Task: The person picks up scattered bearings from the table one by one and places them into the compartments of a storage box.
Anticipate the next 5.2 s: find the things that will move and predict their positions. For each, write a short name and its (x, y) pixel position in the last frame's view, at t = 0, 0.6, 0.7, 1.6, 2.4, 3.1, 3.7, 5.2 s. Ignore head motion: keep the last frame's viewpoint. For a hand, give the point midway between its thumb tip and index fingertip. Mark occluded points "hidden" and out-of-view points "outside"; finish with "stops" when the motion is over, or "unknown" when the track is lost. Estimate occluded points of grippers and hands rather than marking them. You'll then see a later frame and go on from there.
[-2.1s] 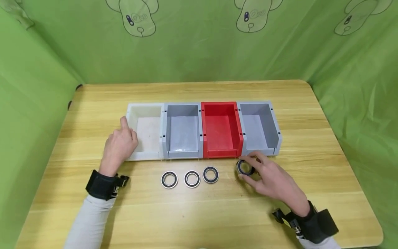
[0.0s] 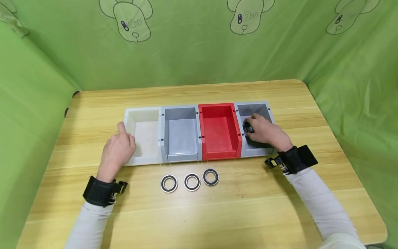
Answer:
black and silver ring bearing: (211, 177) (211, 177) (211, 177) (211, 177) (210, 177) (208, 179) (211, 176) (222, 143)
right hand: (247, 128) (248, 126) (248, 125) (206, 171) (206, 181) (205, 181) (206, 178) (217, 144)

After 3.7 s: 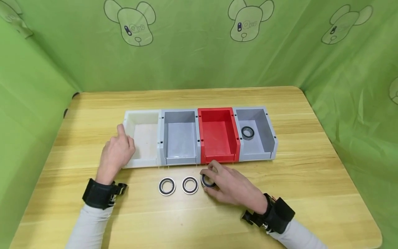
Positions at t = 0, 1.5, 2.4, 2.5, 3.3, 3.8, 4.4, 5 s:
black and silver ring bearing: (209, 179) (221, 146) (216, 128) (216, 128) (212, 131) stops
right hand: (204, 181) (216, 147) (213, 130) (213, 130) (210, 133) (211, 135) (220, 127) (256, 117)

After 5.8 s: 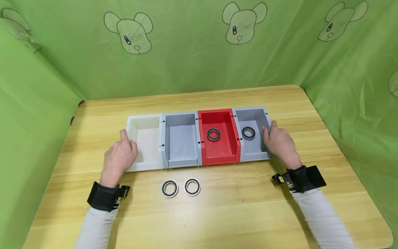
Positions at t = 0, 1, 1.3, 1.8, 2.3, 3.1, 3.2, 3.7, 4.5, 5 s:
black and silver ring bearing: (192, 187) (192, 187) (194, 187) (194, 187) (194, 185) (191, 172) (190, 170) (184, 155) (184, 140) (185, 136)
left hand: (130, 139) (200, 183) (200, 191) (199, 189) (199, 188) (195, 176) (195, 173) (189, 160) (186, 144) (187, 138)

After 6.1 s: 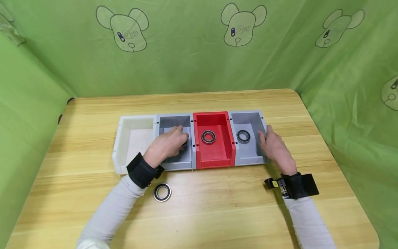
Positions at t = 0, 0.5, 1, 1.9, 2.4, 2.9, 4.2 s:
black and silver ring bearing: (162, 192) (162, 192) (162, 192) (164, 191) (164, 191) (163, 189) (145, 157)
left hand: (183, 144) (181, 144) (170, 153) (169, 194) (169, 193) (166, 195) (154, 159)

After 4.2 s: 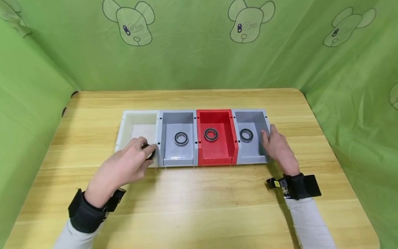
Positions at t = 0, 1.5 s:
black and silver ring bearing: (147, 151) (146, 129)
left hand: (156, 154) (151, 134)

